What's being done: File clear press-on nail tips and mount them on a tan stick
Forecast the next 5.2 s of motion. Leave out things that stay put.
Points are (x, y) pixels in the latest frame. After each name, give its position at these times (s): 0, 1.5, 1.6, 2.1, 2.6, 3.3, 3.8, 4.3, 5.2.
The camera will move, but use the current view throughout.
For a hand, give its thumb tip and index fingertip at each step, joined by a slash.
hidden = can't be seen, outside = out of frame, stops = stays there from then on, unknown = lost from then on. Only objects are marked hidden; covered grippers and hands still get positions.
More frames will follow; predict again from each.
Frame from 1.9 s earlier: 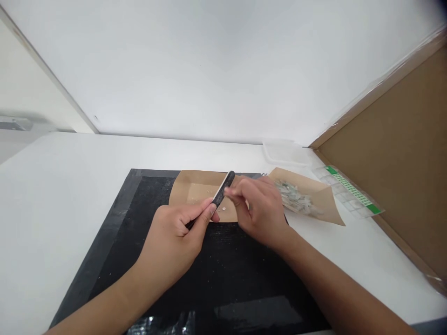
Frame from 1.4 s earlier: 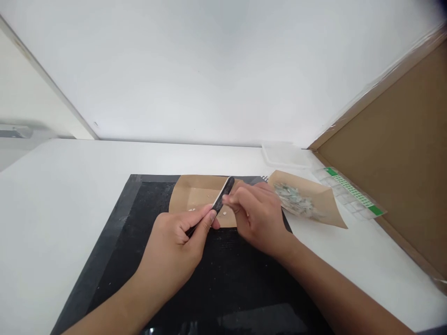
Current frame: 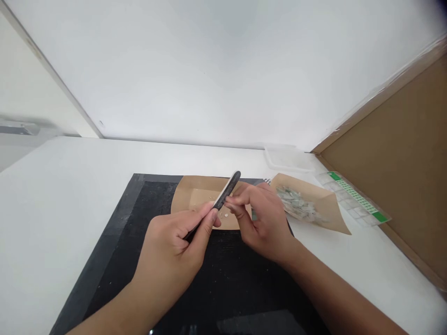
clear press-on nail tip: (225, 200) (225, 208) (229, 197) (230, 196) (227, 206) (227, 204) (229, 203) (231, 206) (235, 201)
left hand: (214, 214)/(217, 224) (222, 217)/(216, 240) (221, 218)/(216, 241) (219, 219)/(215, 240) (218, 216)/(216, 237) (220, 215)/(219, 233) (219, 216)/(221, 233) (220, 215)/(224, 234) (218, 212)/(226, 213)
right hand: (230, 201)/(235, 212) (232, 204)/(239, 217) (234, 202)/(240, 216) (234, 199)/(242, 213) (231, 204)/(239, 215) (234, 204)/(237, 212) (234, 206)/(236, 210) (236, 207)/(237, 210) (239, 205)/(239, 210)

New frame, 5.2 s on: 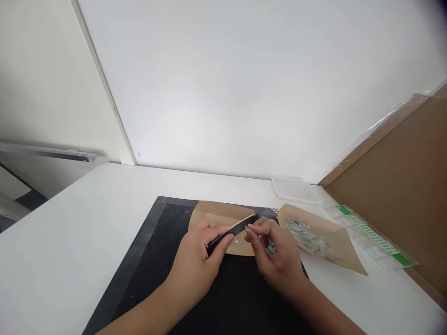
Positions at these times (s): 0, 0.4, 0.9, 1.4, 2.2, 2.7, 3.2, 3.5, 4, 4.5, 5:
black nail file: (231, 232) (230, 232) (228, 229) (227, 227) (229, 228) (229, 228) (229, 226) (232, 230) (232, 231) (228, 228) (227, 223)
clear press-on nail tip: (246, 226) (234, 230) (238, 218) (231, 226) (233, 229) (231, 230) (237, 220) (241, 224) (245, 222) (247, 220) (240, 231)
left hand: (231, 235)/(238, 237) (232, 236)/(240, 237) (230, 233)/(234, 244) (229, 233)/(232, 241) (229, 234)/(233, 241) (228, 234)/(225, 252) (227, 236)/(230, 245) (231, 236)/(236, 239) (232, 237)/(239, 238) (229, 234)/(234, 223) (231, 237)/(237, 234)
right hand: (249, 230)/(249, 235) (241, 230)/(245, 244) (240, 225)/(246, 239) (237, 226)/(243, 241) (240, 223)/(247, 237) (237, 227)/(242, 239) (242, 222)/(247, 234) (245, 225)/(247, 233) (248, 224)/(252, 229) (249, 225)/(251, 226) (243, 234)/(246, 235)

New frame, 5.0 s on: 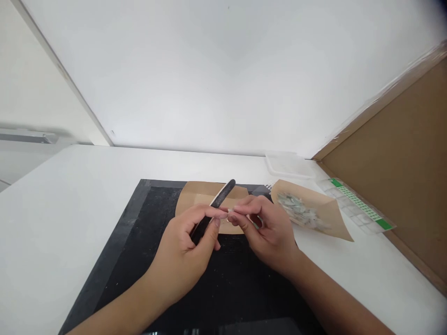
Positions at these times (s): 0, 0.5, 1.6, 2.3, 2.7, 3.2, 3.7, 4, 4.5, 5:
black nail file: (215, 204) (215, 206) (212, 203) (212, 203) (208, 203) (207, 203) (205, 198) (206, 198) (213, 202) (217, 205)
clear press-on nail tip: (229, 211) (230, 219) (229, 220) (230, 220) (227, 218) (226, 217) (234, 207) (232, 209) (228, 217) (224, 223)
left hand: (219, 218)/(227, 215) (228, 217)/(231, 221) (225, 220)/(227, 223) (224, 221)/(227, 227) (221, 220)/(225, 225) (218, 219)/(223, 224) (213, 211)/(216, 215) (212, 210)/(217, 215) (222, 217)/(226, 219) (211, 223)/(218, 229)
right hand: (233, 214)/(236, 215) (235, 223)/(234, 228) (231, 223)/(232, 223) (231, 221)/(235, 227) (228, 219)/(233, 227) (228, 217)/(234, 224) (238, 207)/(240, 216) (235, 211)/(239, 218) (230, 218)/(234, 223) (228, 222)/(232, 230)

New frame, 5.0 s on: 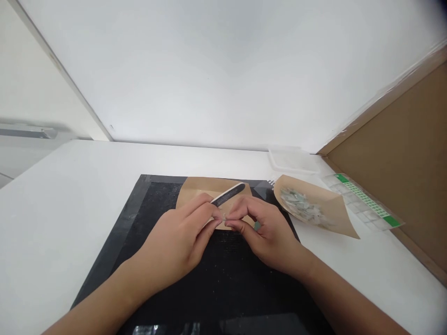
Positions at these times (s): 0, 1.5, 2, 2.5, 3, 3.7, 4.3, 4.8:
black nail file: (218, 201) (207, 189) (208, 195) (217, 202) (220, 206) (226, 209) (225, 206) (223, 204)
clear press-on nail tip: (225, 220) (236, 208) (237, 207) (230, 210) (222, 211) (234, 205) (233, 202) (234, 197)
left hand: (212, 220)/(219, 226) (209, 203)/(209, 209) (214, 208)/(213, 215) (216, 208)/(216, 190) (222, 212)/(218, 232) (223, 213)/(222, 239) (219, 215)/(218, 239) (217, 217)/(218, 237)
right hand: (229, 218)/(234, 227) (239, 209)/(242, 215) (240, 209)/(242, 214) (235, 208)/(238, 217) (228, 215)/(229, 220) (239, 206)/(242, 217) (237, 203)/(242, 213) (236, 201)/(243, 213)

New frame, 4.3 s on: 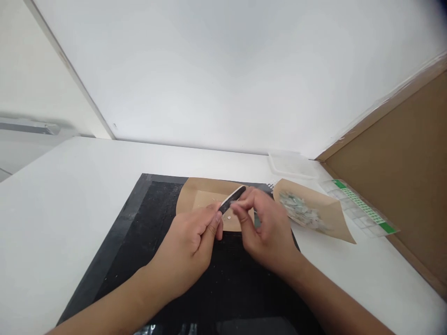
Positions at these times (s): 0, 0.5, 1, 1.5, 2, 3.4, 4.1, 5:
black nail file: (224, 207) (222, 205) (221, 204) (220, 203) (218, 204) (218, 203) (212, 197) (223, 207)
clear press-on nail tip: (232, 204) (234, 198) (233, 194) (229, 196) (223, 202) (230, 196) (243, 192) (240, 199)
left hand: (218, 216)/(217, 240) (216, 218)/(217, 237) (216, 217)/(216, 237) (216, 217)/(216, 235) (214, 215)/(215, 233) (214, 215)/(213, 234) (210, 207)/(212, 223) (220, 218)/(220, 237)
right hand: (236, 205)/(240, 215) (236, 203)/(241, 215) (234, 200)/(237, 212) (230, 203)/(235, 214) (227, 203)/(233, 216) (233, 198)/(238, 209) (244, 191)/(249, 203) (244, 196)/(246, 209)

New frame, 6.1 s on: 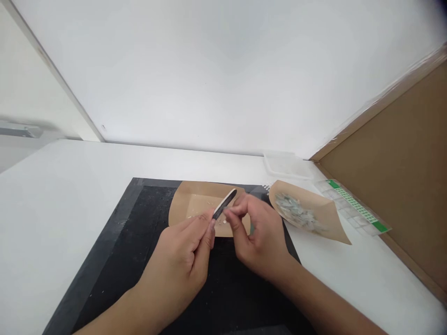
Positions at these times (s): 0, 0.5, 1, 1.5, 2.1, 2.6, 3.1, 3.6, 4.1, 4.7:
black nail file: (217, 213) (204, 201) (203, 201) (204, 202) (201, 203) (202, 201) (208, 206) (209, 207) (207, 203) (201, 201)
clear press-on nail tip: (225, 210) (243, 197) (228, 209) (225, 219) (225, 223) (226, 225) (224, 230) (229, 235) (227, 230) (262, 197)
left hand: (211, 226)/(213, 247) (201, 214)/(207, 191) (212, 217)/(218, 212) (217, 222)/(224, 220) (219, 222)/(222, 226) (216, 224)/(221, 229) (217, 233)/(228, 225) (215, 237)/(226, 235) (213, 229)/(223, 224) (205, 222)/(219, 213)
right hand: (229, 209)/(236, 221) (243, 199)/(247, 210) (228, 209)/(231, 221) (221, 225)/(224, 228) (225, 223)/(223, 221) (228, 225)/(228, 221) (230, 231)/(232, 231) (231, 231)/(231, 232) (236, 227)/(236, 229) (269, 197)/(267, 200)

